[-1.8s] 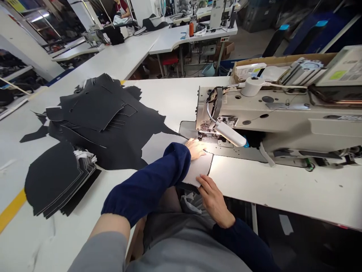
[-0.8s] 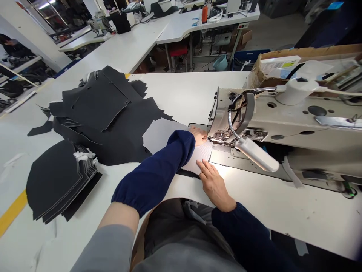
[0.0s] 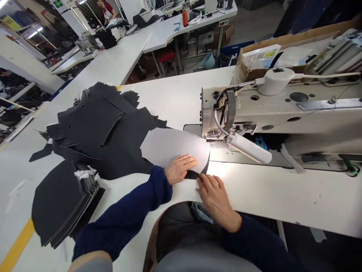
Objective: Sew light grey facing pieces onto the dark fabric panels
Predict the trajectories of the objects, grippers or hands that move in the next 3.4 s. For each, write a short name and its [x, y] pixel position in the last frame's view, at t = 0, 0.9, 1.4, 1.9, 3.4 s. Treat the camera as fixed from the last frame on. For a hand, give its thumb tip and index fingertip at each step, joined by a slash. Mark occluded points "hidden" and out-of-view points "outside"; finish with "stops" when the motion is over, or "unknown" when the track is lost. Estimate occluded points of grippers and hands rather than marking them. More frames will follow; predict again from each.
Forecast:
light grey facing piece: [174, 148] [174, 139] [174, 131] [173, 128] [218, 225]
dark fabric panel: [129, 150] [130, 144] [132, 141] [131, 140] [160, 172]
left hand: [185, 169]/[198, 164] [198, 158]/[200, 157] [205, 144]/[203, 145] [202, 144]/[203, 142] [138, 182]/[136, 168]
right hand: [199, 186]/[196, 178] [187, 173]/[191, 161] [193, 158]/[193, 150] [198, 160]/[198, 151] [267, 254]/[256, 237]

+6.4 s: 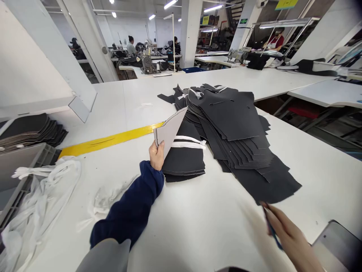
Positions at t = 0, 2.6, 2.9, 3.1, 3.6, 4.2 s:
light grey facing piece: hidden [187, 143] [187, 143] [188, 142] [194, 146] [329, 261]
dark fabric panel: [235, 115] [235, 115] [235, 115] [235, 115] [241, 127] [266, 194]
thin stack of rounded facing pieces: [170, 128] [190, 163] stops
left hand: [164, 141]/[165, 136] [184, 172]/[189, 159] [177, 165]/[187, 160] [174, 167]/[187, 162] [179, 155]/[184, 160] outside

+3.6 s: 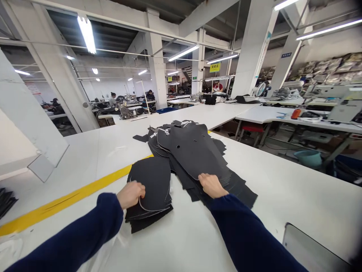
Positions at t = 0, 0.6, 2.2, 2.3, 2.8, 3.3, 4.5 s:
light grey facing piece: [152, 180] [272, 264] [268, 238] [266, 234] [265, 233] [289, 261] [290, 256]
dark fabric panel: [195, 153] [216, 210] [215, 197] [215, 196] [214, 197] [220, 202] [220, 201]
left hand: [139, 193]/[145, 197] outside outside outside outside outside outside
right hand: [207, 182]/[203, 182] outside outside outside outside outside outside

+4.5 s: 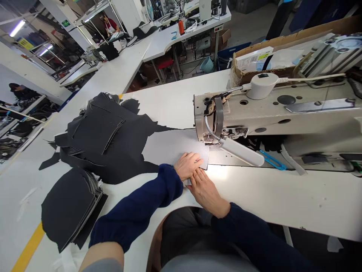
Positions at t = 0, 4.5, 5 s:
left hand: [197, 167]/[202, 162] [83, 206]/[72, 196] [76, 208]/[75, 196]
right hand: [187, 184]/[189, 172] [168, 173]/[164, 166] [98, 145]/[98, 144]

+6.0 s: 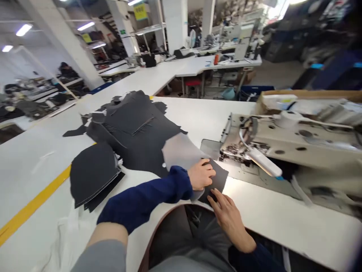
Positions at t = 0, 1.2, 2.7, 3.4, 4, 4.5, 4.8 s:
light grey facing piece: [182, 153] [184, 157] [191, 154] [193, 152] [193, 148] [193, 143] [194, 140]
dark fabric panel: [154, 151] [161, 147] [164, 141] [166, 141] [165, 141] [163, 140] [162, 140]
left hand: [205, 180]/[207, 181] [220, 167]/[217, 166] [206, 181]/[215, 175] [211, 174]/[219, 171] [213, 168]/[214, 171] [217, 162]/[217, 162] [216, 159]/[218, 158]
right hand: [219, 205]/[209, 197] [219, 207]/[212, 205] [217, 187]/[211, 184] [202, 189]/[204, 179] [202, 181]/[206, 171] [207, 171]/[209, 164] [208, 169]/[210, 162]

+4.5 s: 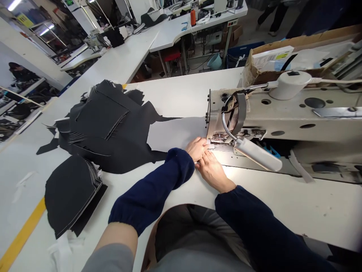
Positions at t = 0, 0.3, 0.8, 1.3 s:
left hand: [206, 150]/[207, 149] [205, 147]/[207, 144] [202, 147]/[208, 143] [192, 143]/[197, 141]
right hand: [196, 163]/[198, 154] [197, 161]/[199, 152] [213, 173]/[210, 165] [211, 174]/[209, 166]

